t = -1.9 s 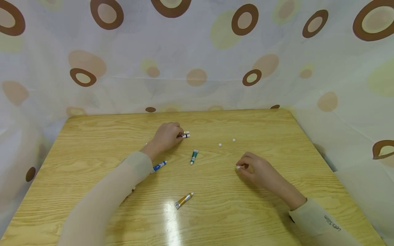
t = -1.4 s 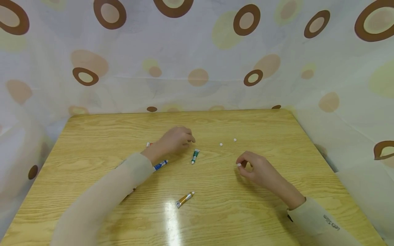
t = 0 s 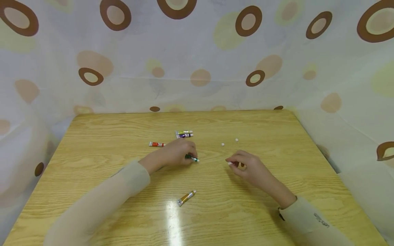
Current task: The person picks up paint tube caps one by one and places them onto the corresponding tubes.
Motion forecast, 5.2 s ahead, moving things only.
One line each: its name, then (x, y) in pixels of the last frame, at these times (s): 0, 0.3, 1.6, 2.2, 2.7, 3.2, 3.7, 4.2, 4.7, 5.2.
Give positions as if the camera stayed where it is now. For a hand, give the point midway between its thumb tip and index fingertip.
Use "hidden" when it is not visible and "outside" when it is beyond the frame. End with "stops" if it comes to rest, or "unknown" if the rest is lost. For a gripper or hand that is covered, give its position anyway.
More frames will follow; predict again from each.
small white tube cap: (230, 163) (225, 160) (205, 159) (203, 159) (202, 160) (204, 161) stops
right hand: (231, 162) (228, 160) (209, 158) (207, 159) (208, 159) (208, 161) stops

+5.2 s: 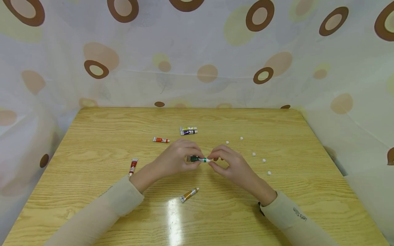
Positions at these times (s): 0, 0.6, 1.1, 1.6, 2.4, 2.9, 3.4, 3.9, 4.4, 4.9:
green paint tube: (197, 159) (197, 159) (198, 158) (198, 155) (198, 147) (194, 139) (190, 134) stops
small white tube cap: (209, 161) (208, 159) (209, 158) (210, 156) (208, 147) (202, 139) (198, 134) stops
left hand: (206, 159) (206, 159) (207, 158) (207, 156) (206, 147) (202, 140) (199, 135) stops
right hand: (214, 161) (213, 160) (214, 159) (213, 156) (218, 150) (232, 143) (233, 140) (232, 138) (230, 142) (228, 147)

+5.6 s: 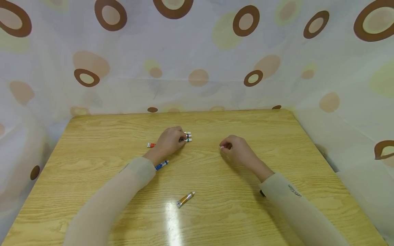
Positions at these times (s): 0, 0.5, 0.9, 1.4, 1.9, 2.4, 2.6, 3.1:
left hand: (192, 140) (191, 140) (191, 139) (189, 137) (181, 138) (176, 145) (174, 149) (170, 160)

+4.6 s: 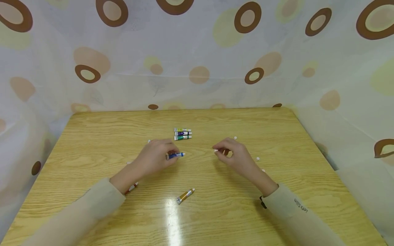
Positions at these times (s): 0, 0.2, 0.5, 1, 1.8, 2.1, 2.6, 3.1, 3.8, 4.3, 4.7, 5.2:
blue paint tube: (176, 155) (181, 155) (187, 154) (194, 154) stops
small white tube cap: (215, 150) (213, 152) (211, 153) (207, 153) (205, 153) (205, 152) (207, 154) stops
left hand: (184, 156) (188, 156) (194, 155) (200, 154) (202, 154) stops
right hand: (218, 150) (216, 152) (213, 154) (211, 153) (210, 153) (210, 152) (211, 154) stops

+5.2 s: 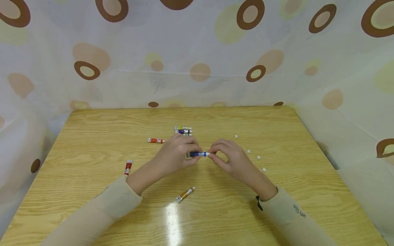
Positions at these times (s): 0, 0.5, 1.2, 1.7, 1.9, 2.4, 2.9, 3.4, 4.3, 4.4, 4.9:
blue paint tube: (197, 154) (197, 154) (194, 153) (188, 143) (184, 140) (181, 138) (183, 139) stops
small white tube cap: (208, 154) (208, 155) (204, 153) (197, 143) (193, 140) (188, 138) (190, 139) stops
left hand: (205, 154) (204, 154) (201, 153) (195, 144) (192, 141) (188, 140) (190, 140) stops
right hand: (213, 154) (212, 155) (215, 153) (231, 143) (237, 139) (244, 134) (241, 134) stops

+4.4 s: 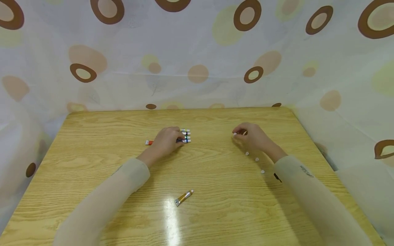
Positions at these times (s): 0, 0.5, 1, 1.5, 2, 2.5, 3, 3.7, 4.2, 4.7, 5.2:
ochre yellow paint tube: (184, 198) (184, 198) (184, 198) (184, 198) (185, 199) (183, 189) (183, 174) (192, 159) stops
small white tube cap: (235, 134) (236, 133) (232, 143) (226, 158) (224, 173) (221, 173) (221, 166) (212, 159) (206, 158) (204, 158) (202, 157)
left hand: (190, 142) (190, 142) (192, 158) (191, 184) (190, 198) (189, 189) (188, 175) (196, 161) stops
right hand: (237, 135) (237, 134) (233, 143) (228, 159) (226, 172) (224, 173) (225, 166) (216, 159) (211, 158) (208, 159) (207, 158)

